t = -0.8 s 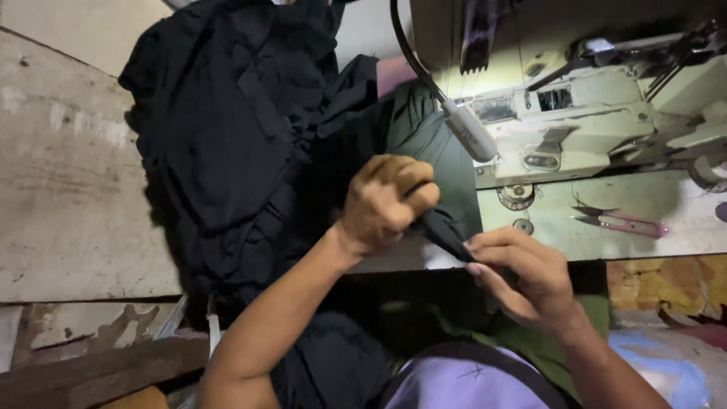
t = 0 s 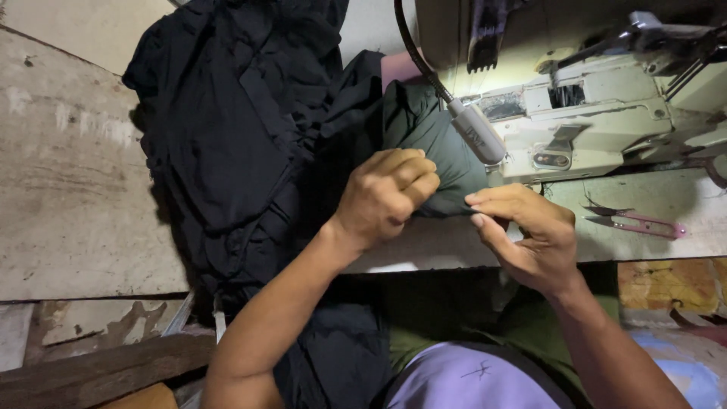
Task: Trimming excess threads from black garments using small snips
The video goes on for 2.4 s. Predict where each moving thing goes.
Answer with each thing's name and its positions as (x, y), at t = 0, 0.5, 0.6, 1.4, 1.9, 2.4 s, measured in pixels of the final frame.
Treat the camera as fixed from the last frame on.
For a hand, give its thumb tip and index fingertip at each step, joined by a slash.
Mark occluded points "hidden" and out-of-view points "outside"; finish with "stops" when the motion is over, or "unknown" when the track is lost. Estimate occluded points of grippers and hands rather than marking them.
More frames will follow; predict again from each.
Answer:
black garment being sewn: (418, 136) (399, 117) (383, 99) (366, 104) (363, 102) (359, 95)
left hand: (426, 186)/(442, 179) (427, 161)/(434, 134) (434, 119)/(432, 125) (443, 107)/(430, 106) (438, 107)/(430, 109) (437, 103)/(431, 92)
right hand: (472, 211)/(472, 211) (459, 186)/(459, 187) (462, 186)/(461, 188) (470, 183)/(459, 175) (467, 189)/(459, 175) (548, 207)/(538, 202)

